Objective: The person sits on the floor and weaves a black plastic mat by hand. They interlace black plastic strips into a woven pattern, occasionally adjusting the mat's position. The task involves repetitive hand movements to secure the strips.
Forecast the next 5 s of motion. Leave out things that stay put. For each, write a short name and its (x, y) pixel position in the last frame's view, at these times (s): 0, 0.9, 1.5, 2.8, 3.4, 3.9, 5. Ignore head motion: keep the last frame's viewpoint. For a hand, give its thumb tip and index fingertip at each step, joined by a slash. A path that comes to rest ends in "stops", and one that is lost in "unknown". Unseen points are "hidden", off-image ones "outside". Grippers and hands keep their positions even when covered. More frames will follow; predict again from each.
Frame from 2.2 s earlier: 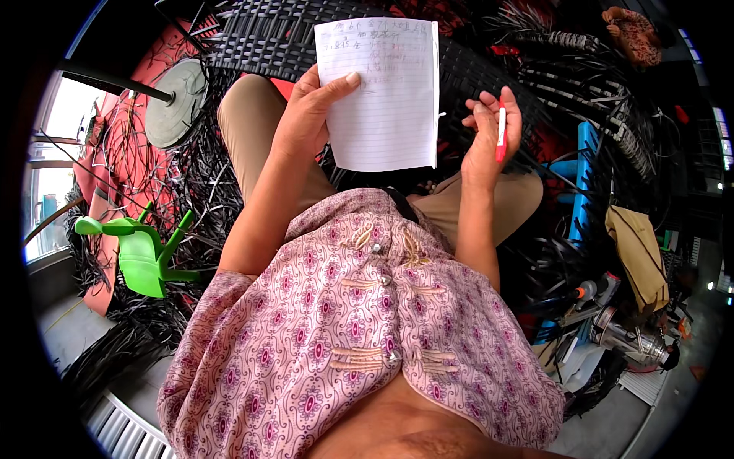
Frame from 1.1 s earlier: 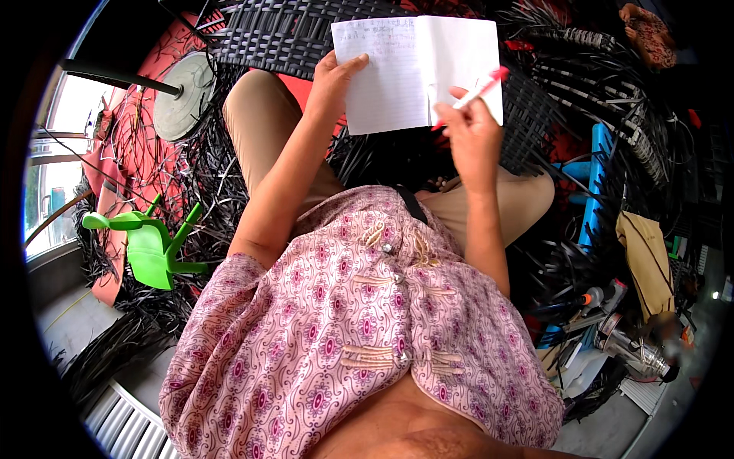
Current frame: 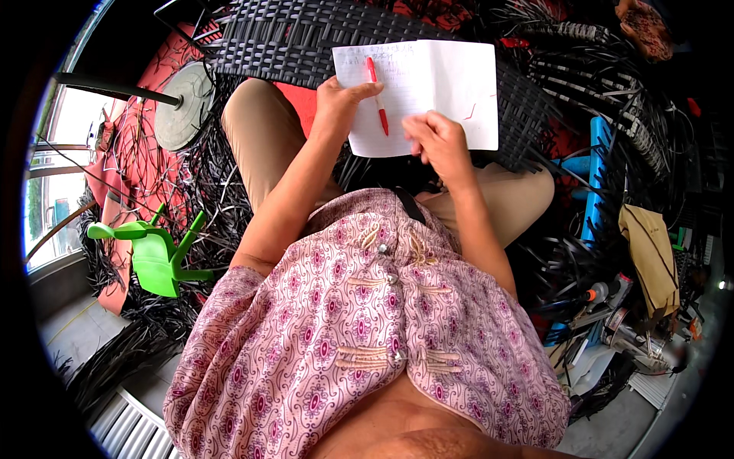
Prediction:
notebook with pink and white cover: (416, 98) (411, 143) (473, 151) (592, 347) (628, 328) (626, 301) hidden
tan bag with brown handles: (649, 259) (649, 259) (649, 259) (659, 284) (658, 250) (640, 252) (643, 225)
left hand: (380, 86)/(371, 76) (401, 121)/(407, 108) (446, 152)/(463, 131) (679, 313)/(684, 306) (660, 257)/(654, 246) (628, 257)/(665, 259) (628, 254)/(647, 262)
right hand: (406, 127)/(404, 128) (424, 141)/(415, 131) (485, 147)/(479, 135) (599, 362)/(603, 354) (641, 337)/(644, 324) (642, 303)/(641, 292) (658, 232)/(659, 226)

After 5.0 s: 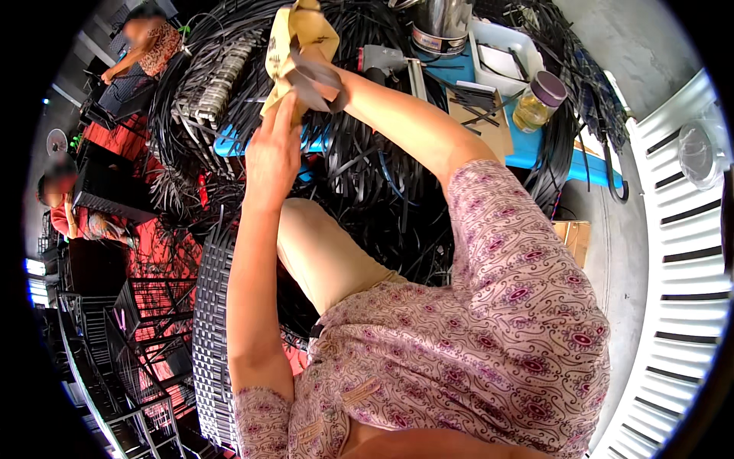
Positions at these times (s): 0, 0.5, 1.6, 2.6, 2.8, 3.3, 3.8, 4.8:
tan bag with brown handles: (299, 57) outside (613, 71) hidden hidden hidden hidden hidden
black woven plastic mat: (214, 333) (214, 333) (223, 363) (220, 350) (221, 355) (230, 382) stops
black plastic strip: hidden hidden hidden hidden (255, 218) (229, 242) (215, 376) (194, 367)
left hand: (295, 124)/(291, 92) (218, 220)/(206, 209) (235, 342)/(228, 340) (262, 284)/(236, 279) (261, 284)/(235, 279) (216, 359)/(204, 361) (224, 388)/(221, 386) (224, 366)/(224, 372)

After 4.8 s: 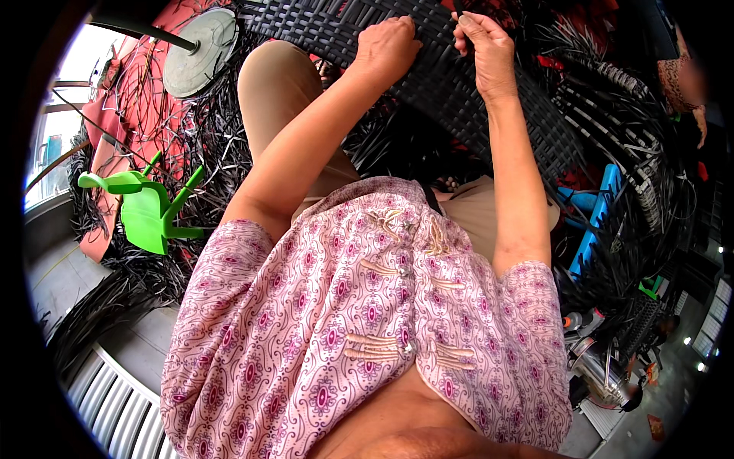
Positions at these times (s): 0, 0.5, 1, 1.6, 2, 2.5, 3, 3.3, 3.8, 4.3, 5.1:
black plastic strip: (456, 14) (452, 36) (439, 53) (433, 50) (427, 46) (410, 17) (407, 32) (402, 33) (384, 32) (370, 8) (373, 21)
left hand: (420, 43)/(406, 34) (433, 53)/(421, 45) (426, 53)/(421, 48) (427, 53)/(426, 47) (414, 42)/(411, 39) (399, 14)/(396, 14) (395, 37)/(393, 30) (395, 36)/(395, 28) (373, 24)/(372, 25) (358, 8)/(357, 5) (366, 21)/(365, 16)
right hand: (464, 18)/(454, 15) (463, 29)/(453, 29) (451, 56)/(451, 61) (443, 51)/(445, 56) (431, 57)/(441, 47) (420, 23)/(416, 18) (413, 37)/(418, 31) (410, 37)/(409, 35) (397, 37)/(408, 32) (380, 12)/(381, 12) (374, 26)/(379, 24)

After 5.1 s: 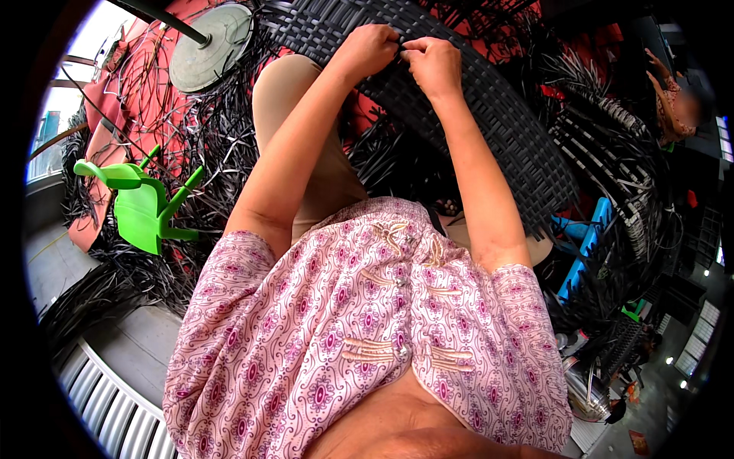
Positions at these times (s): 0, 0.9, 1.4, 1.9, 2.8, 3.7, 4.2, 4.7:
black plastic strip: (401, 45) (376, 18) (376, 34) (373, 33) (345, 5) (349, 18) (331, 14) outside
left hand: (395, 43)/(393, 38) (364, 16)/(360, 15) (365, 28)/(363, 24) (367, 31)/(367, 31) (330, 7)/(326, 5) (342, 18)/(344, 13) (319, 6)/(315, 9) outside
right hand: (403, 51)/(407, 48) (383, 23)/(384, 23) (381, 35)/(386, 32) (375, 34)/(379, 30) (356, 6)/(354, 10) (352, 17)/(355, 17) (337, 16)/(348, 11) outside

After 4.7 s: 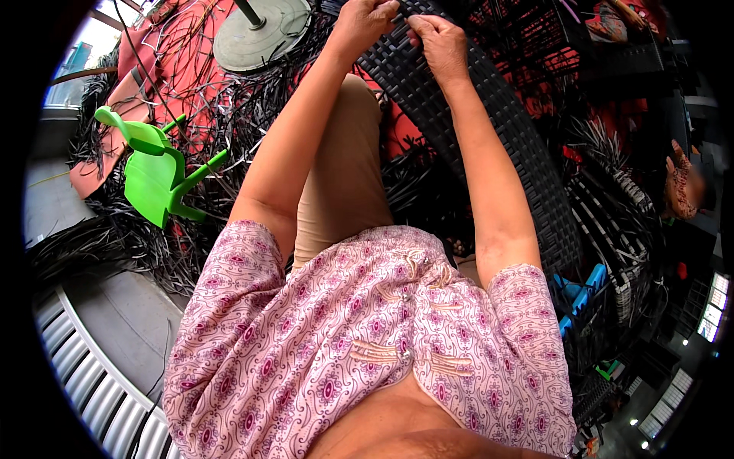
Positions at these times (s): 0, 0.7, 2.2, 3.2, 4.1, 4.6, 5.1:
black plastic strip: (403, 17) (404, 31) (373, 8) (387, 17) (383, 16) stops
left hand: (392, 13)/(387, 15) (393, 31)/(390, 32) outside (372, 22)/(373, 19) (368, 18)/(372, 5) (367, 18)/(369, 9) (361, 13)/(359, 4)
right hand: (409, 19)/(406, 21) (415, 32)/(419, 38) (385, 20)/(393, 11) (400, 19)/(397, 20) (394, 16)/(397, 25) (388, 18)/(390, 21) (374, 35)/(388, 18)

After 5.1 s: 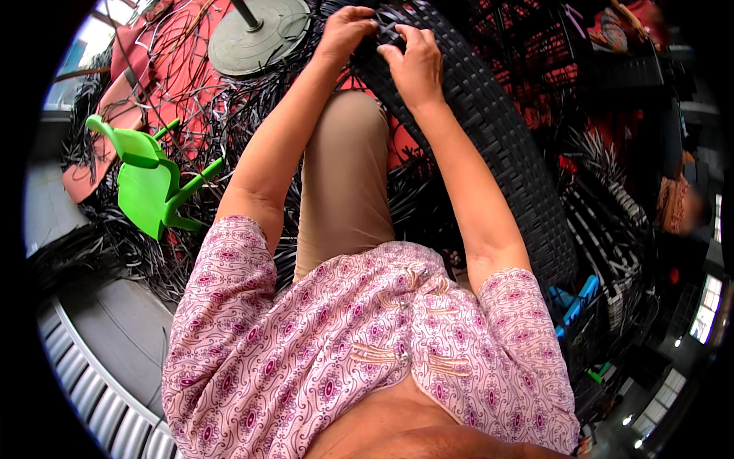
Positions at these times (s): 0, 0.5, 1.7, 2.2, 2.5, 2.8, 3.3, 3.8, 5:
black woven plastic mat: (484, 129) (499, 177) (491, 140) (499, 148) (469, 133) (496, 156) (508, 163) (506, 155) (520, 193)
left hand: (365, 22)/(362, 12) (348, 11)/(351, 15) (366, 12)/(361, 12) (388, 20)/(384, 18) (357, 1)/outside (380, 45)/(395, 40) (416, 82)/(431, 77) (422, 94)/(440, 81) (412, 115)/(434, 85)
right hand: (380, 49)/(395, 31) (527, 266)/(543, 266) (560, 263)/(554, 271) (559, 263)/(554, 269) (556, 262)/(557, 272) (569, 278)/(586, 295) (481, 182)/(510, 171) (487, 171)/(509, 166) (509, 213)/(532, 208)

